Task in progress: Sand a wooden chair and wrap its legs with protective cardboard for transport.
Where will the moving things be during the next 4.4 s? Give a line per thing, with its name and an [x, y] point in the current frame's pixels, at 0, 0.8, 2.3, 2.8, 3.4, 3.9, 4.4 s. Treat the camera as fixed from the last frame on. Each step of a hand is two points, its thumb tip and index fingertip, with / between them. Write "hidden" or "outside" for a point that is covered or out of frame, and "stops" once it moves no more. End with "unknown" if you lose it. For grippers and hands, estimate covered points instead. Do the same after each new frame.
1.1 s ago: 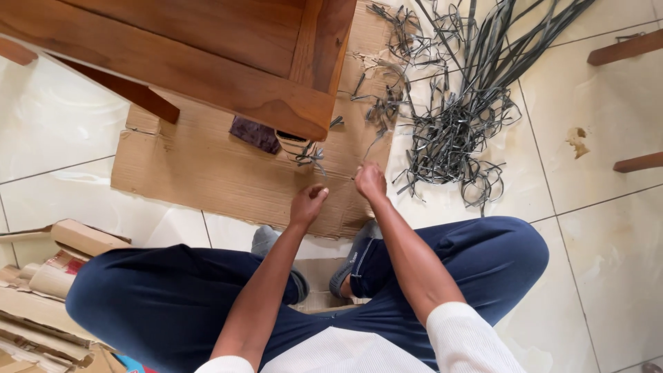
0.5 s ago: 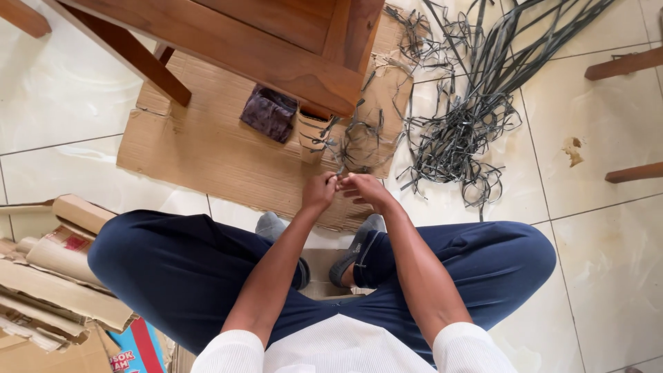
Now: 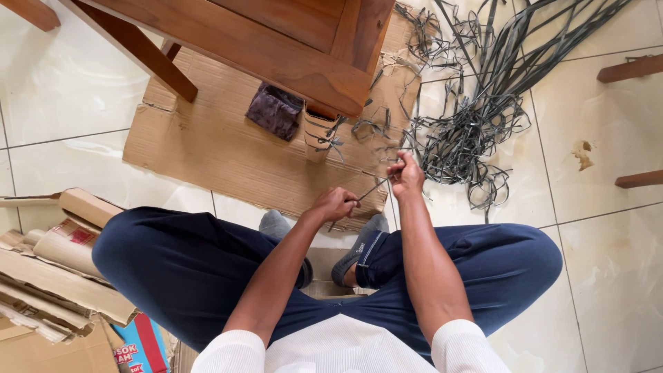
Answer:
dark grey plastic tying strip: [377, 185] [349, 179] [327, 144] [323, 147] [315, 169] [317, 171] [313, 163]
left hand: [353, 202]/[358, 203] [356, 196]/[359, 197] [302, 137]/[297, 138] [305, 155]/[303, 159] [314, 165]/[314, 168] [319, 169]/[319, 171] [318, 170]/[319, 171]
right hand: [406, 152]/[399, 153] [353, 170]/[354, 176] [340, 135]/[344, 139] [339, 155]/[338, 160] [321, 176]/[321, 175] [321, 183]/[319, 181] [311, 161]/[318, 161]

